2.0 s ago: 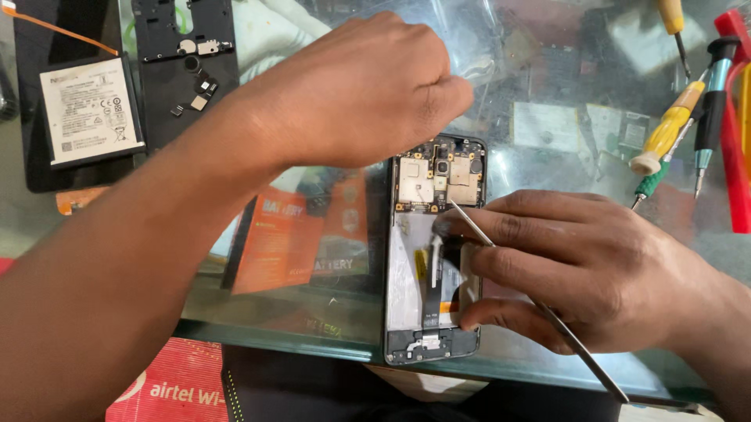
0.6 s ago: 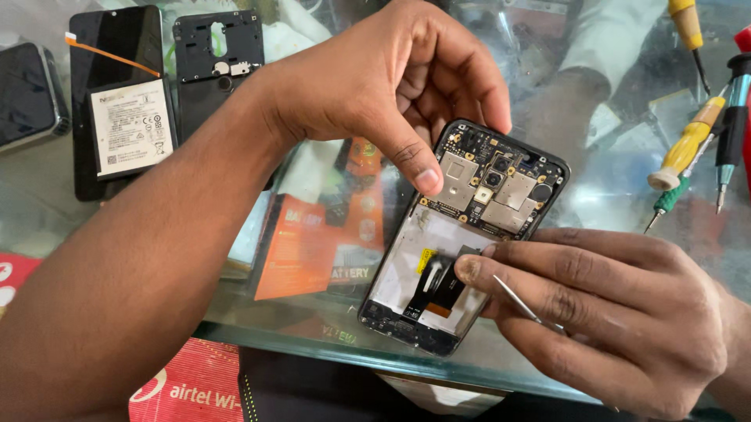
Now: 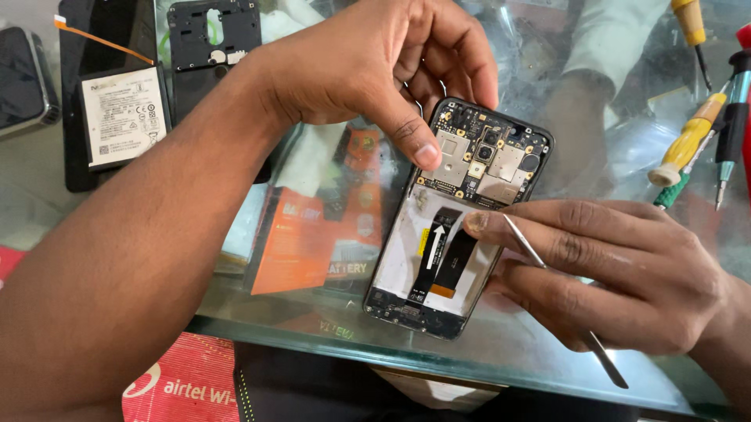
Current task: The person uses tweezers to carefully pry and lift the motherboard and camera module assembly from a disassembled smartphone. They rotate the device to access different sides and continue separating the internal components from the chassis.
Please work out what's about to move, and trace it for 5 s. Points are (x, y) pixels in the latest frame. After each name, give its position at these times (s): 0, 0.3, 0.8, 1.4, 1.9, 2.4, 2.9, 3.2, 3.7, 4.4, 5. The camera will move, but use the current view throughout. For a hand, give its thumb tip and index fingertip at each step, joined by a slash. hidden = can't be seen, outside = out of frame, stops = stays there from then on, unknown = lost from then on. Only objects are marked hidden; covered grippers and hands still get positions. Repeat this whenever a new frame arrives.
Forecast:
opened smartphone chassis: (458, 218) (460, 220) (462, 221) (460, 223) (454, 224) (450, 220) (450, 209) (453, 199) (451, 195) (456, 207) (457, 211)
metal tweezers: (566, 301) (573, 299) (579, 294) (569, 297) (560, 297) (553, 292) (667, 153) (656, 153) (660, 134) (653, 133) (622, 266)
left hand: (425, 170)/(480, 109) (425, 177)/(478, 109) (434, 180)/(482, 110) (438, 187)/(493, 116) (432, 186)/(485, 117) (430, 179)/(476, 114) (443, 141)/(465, 99) (444, 127)/(472, 84) (432, 148)/(459, 84) (386, 184)/(481, 102) (387, 189)/(475, 107)
right hand: (492, 283)/(514, 263) (490, 286)/(513, 261) (496, 288)/(511, 262) (500, 286)/(517, 259) (496, 289)/(511, 262) (494, 288)/(503, 258) (650, 131)/(585, 128) (587, 142)/(566, 127) (586, 123)/(569, 116) (571, 129)/(566, 130) (522, 197)/(556, 199)

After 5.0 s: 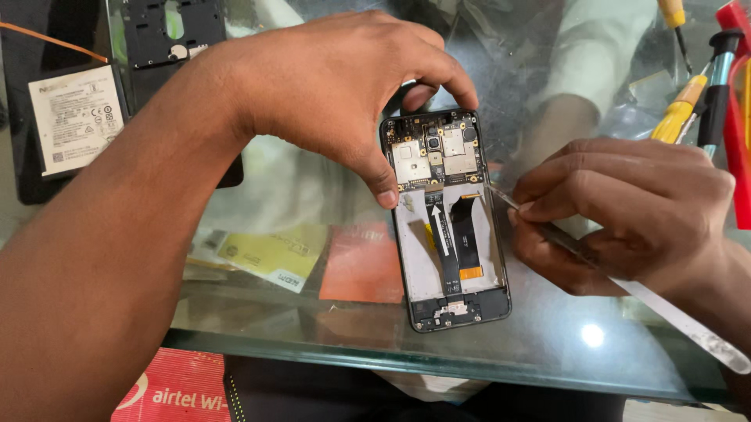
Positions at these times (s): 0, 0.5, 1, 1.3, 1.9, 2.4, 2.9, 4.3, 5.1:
opened smartphone chassis: (446, 220) (445, 221) (447, 215) (451, 215) (455, 216) (451, 211) (454, 213) (459, 212) (462, 212)
metal tweezers: (620, 278) (608, 271) (598, 262) (593, 268) (593, 259) (581, 263) (628, 177) (609, 231) (641, 135)
left hand: (372, 200)/(461, 110) (372, 199)/(456, 110) (375, 196)/(454, 104) (374, 201)/(439, 126) (427, 179)/(440, 99) (434, 182)/(413, 105) (430, 182)/(427, 104) (441, 177)/(434, 101) (448, 183)/(432, 99)
right hand: (514, 206)/(550, 209) (503, 203)/(522, 199) (491, 202)/(513, 193) (497, 194)/(523, 202) (495, 199)/(514, 195) (491, 197)/(506, 194) (524, 153)/(528, 151) (516, 170)/(535, 167) (550, 134)/(536, 142)

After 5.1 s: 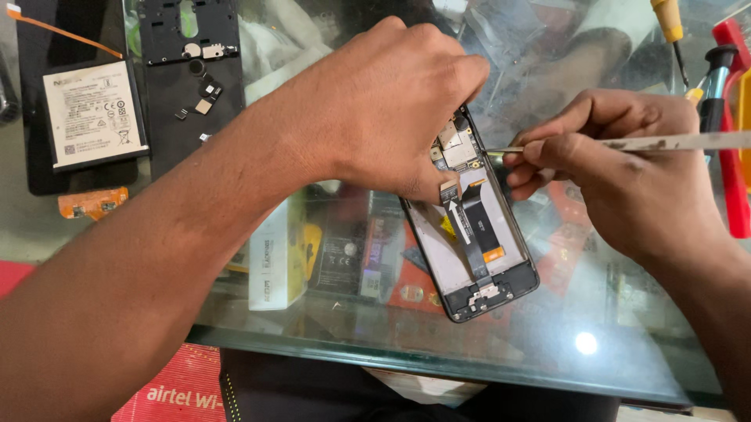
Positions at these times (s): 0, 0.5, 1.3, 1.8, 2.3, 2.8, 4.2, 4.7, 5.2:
opened smartphone chassis: (460, 213) (455, 215) (458, 215) (461, 214) (456, 217) (466, 217) (461, 221) (459, 211) (485, 202)
metal tweezers: (634, 144) (629, 174) (634, 147) (641, 142) (635, 141) (628, 138) (594, 43) (617, 7) outside
left hand: (448, 185)/(434, 104) (447, 185)/(431, 104) (447, 180)/(437, 104) (443, 180)/(456, 97) (383, 190)/(450, 115) (379, 190)/(469, 103) (376, 188)/(471, 112) (383, 162)/(454, 99) (409, 152)/(491, 83)
right hand: (547, 141)/(533, 148) (523, 167)/(523, 152) (528, 146)/(520, 163) (549, 144)/(538, 153) (553, 116)/(531, 119) (536, 124)/(526, 113) (541, 65)/(567, 37) (568, 24)/(589, 12) (568, 39)/(590, 16)

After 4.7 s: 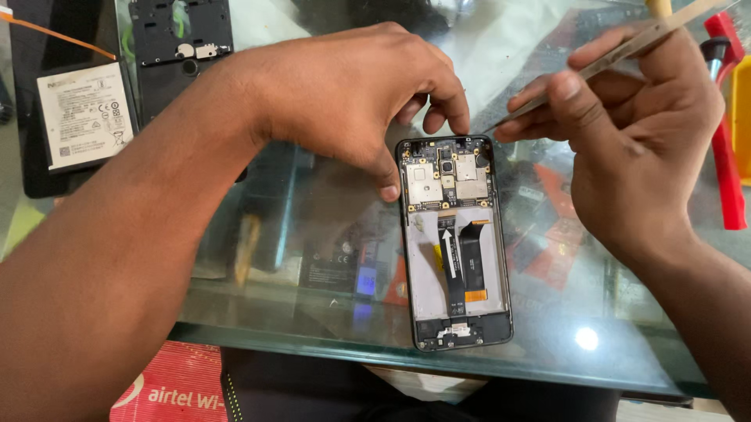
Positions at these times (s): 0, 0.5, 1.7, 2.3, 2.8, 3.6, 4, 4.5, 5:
opened smartphone chassis: (454, 243) (479, 237) (531, 133) (521, 157) (523, 159) (524, 161) (515, 169) (510, 174) (510, 179)
metal tweezers: (606, 61) (665, 49) outside outside (656, 112) outside outside outside outside
left hand: (380, 194)/(449, 133) (405, 187)/(485, 121) (460, 77)/outside (458, 109)/(515, 5) (450, 109)/(512, 8) (454, 112)/(510, 11) (449, 121)/(496, 18) (446, 122)/(499, 17) (441, 120)/(511, 24)
right hand: (559, 74)/(580, 63) (559, 88)/(580, 68) (608, 1)/outside outside (550, 34)/(550, 10) outside outside outside outside

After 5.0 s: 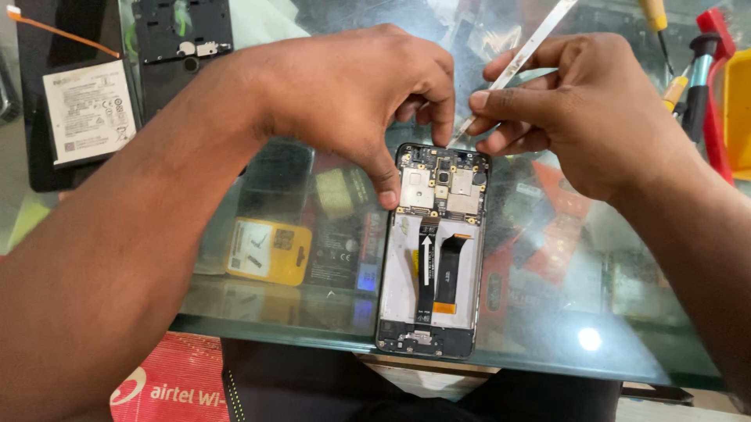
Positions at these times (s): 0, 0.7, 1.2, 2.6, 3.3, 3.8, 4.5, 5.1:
opened smartphone chassis: (433, 251) (431, 257) (433, 254) (424, 265) (427, 264) (429, 267) (438, 264) (437, 270)
metal tweezers: (513, 69) (512, 68) (512, 73) (542, 73) (547, 98) (528, 98) (529, 98) (528, 106)
left hand: (384, 207)/(434, 140) (391, 214)/(440, 151) (383, 209)/(428, 145) (377, 213)/(424, 157) (377, 217)/(423, 158) (373, 235)/(459, 144) (386, 246)/(480, 150) (384, 248)/(462, 161)
right hand: (484, 98)/(489, 79) (491, 94)/(498, 59) (500, 70)/(505, 65) (557, 55)/(555, 50) (524, 104)/(542, 93) (513, 101)/(527, 82) (521, 96)/(522, 80) (527, 101)/(537, 57)

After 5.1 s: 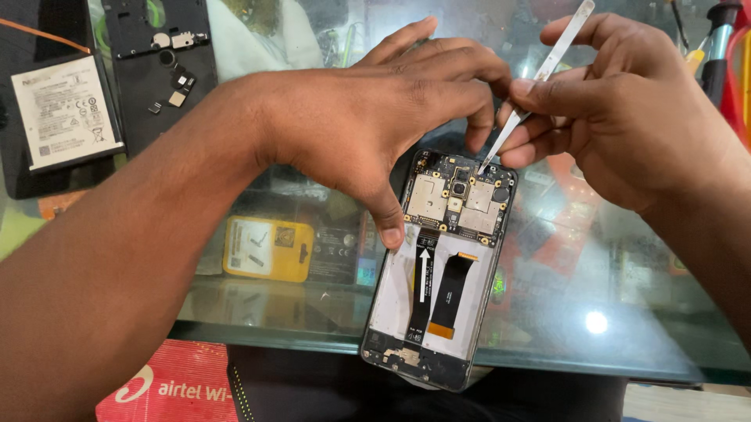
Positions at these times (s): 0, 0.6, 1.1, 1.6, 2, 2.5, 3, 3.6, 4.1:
opened smartphone chassis: (439, 268) (441, 250) (442, 251) (444, 248) (448, 246) (442, 248) (436, 256) (444, 249) (465, 236)
metal tweezers: (536, 86) (545, 71) (561, 69) (577, 71) (611, 78) (554, 64) (543, 74) (550, 67) (585, 62)
left hand: (382, 246)/(464, 149) (385, 234)/(472, 146) (382, 234)/(457, 147) (389, 236)/(458, 147) (390, 235)/(460, 142) (387, 230)/(461, 142) (392, 230)/(475, 155) (395, 231)/(487, 144) (411, 229)/(490, 124)
right hand: (535, 80)/(546, 30) (542, 66)/(564, 19) (559, 52)/(574, 7) (577, 49)/outside (560, 91)/(622, 43) (549, 49)/(556, 31) (530, 79)/(541, 65) (542, 60)/(549, 34) (590, 44)/outside

